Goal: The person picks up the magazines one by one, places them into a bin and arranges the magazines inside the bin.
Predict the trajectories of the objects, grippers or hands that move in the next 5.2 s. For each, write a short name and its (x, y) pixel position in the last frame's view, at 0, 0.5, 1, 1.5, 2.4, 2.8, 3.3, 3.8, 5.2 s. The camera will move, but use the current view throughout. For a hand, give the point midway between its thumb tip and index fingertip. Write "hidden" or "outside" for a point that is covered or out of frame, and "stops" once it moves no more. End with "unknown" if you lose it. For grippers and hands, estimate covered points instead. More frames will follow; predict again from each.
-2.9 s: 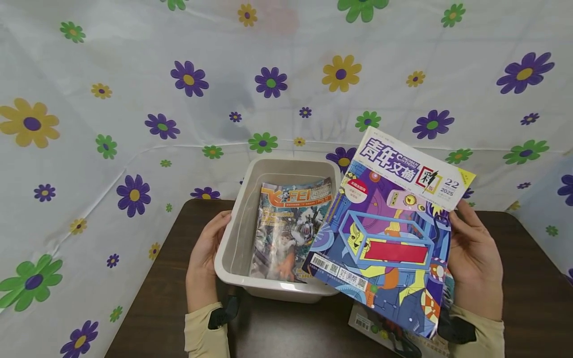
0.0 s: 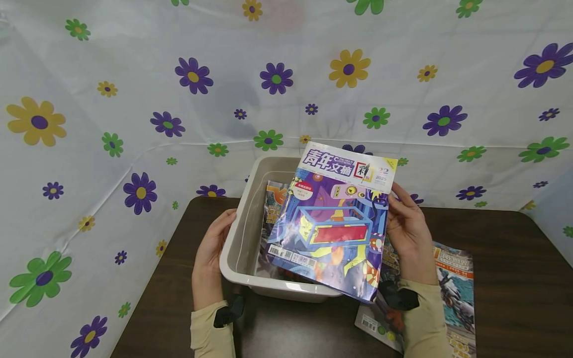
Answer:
purple illustrated magazine: (333, 219) (327, 220) (318, 221) (318, 221) (308, 218) (305, 219) (302, 219) (297, 220) (297, 235)
right hand: (392, 188) (385, 188) (374, 189) (373, 190) (357, 184) (352, 183) (349, 181) (342, 184) (350, 182)

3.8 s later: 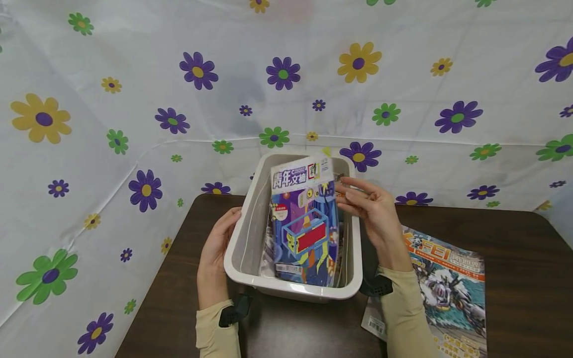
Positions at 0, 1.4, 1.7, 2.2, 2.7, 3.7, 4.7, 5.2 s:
purple illustrated magazine: (303, 220) (302, 234) stops
right hand: (349, 183) (358, 182) (359, 182) (361, 183) (362, 184) (365, 186) (371, 188) (374, 189)

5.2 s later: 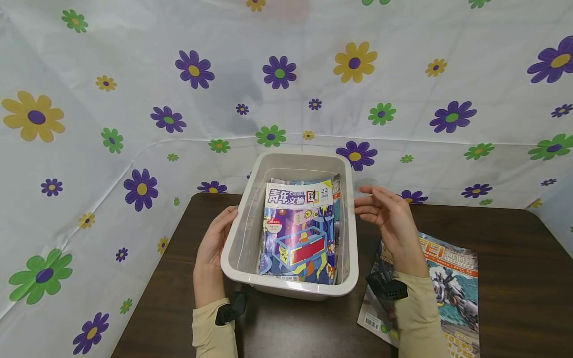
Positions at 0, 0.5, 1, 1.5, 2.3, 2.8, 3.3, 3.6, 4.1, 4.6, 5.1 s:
right hand: (370, 188) (375, 191) (378, 193) (380, 194) (385, 198) (390, 200) (394, 203) (396, 207) (397, 213) (400, 220) (406, 231)

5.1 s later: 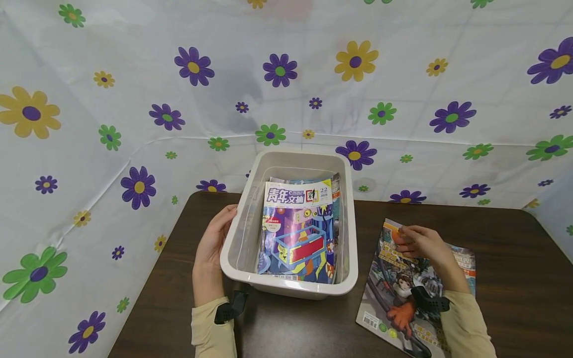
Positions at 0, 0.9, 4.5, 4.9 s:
orange-titled FEI magazine: (421, 291) (420, 292) (405, 288) (406, 289)
right hand: (405, 231) (472, 242) (446, 252) (445, 255)

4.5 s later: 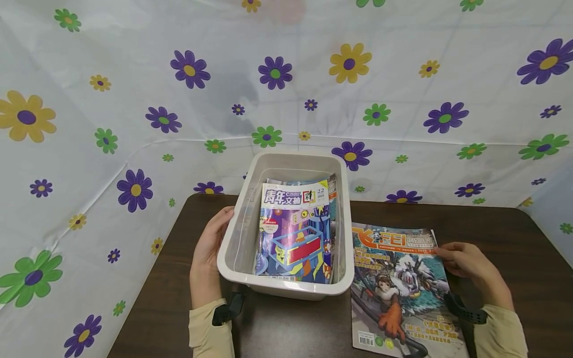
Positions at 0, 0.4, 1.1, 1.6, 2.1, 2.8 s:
orange-titled FEI magazine: (401, 287) (402, 288) (402, 285) (402, 280) (404, 272) (407, 260)
right hand: (442, 251) (441, 254) (440, 252) (438, 247) (446, 240) (462, 231)

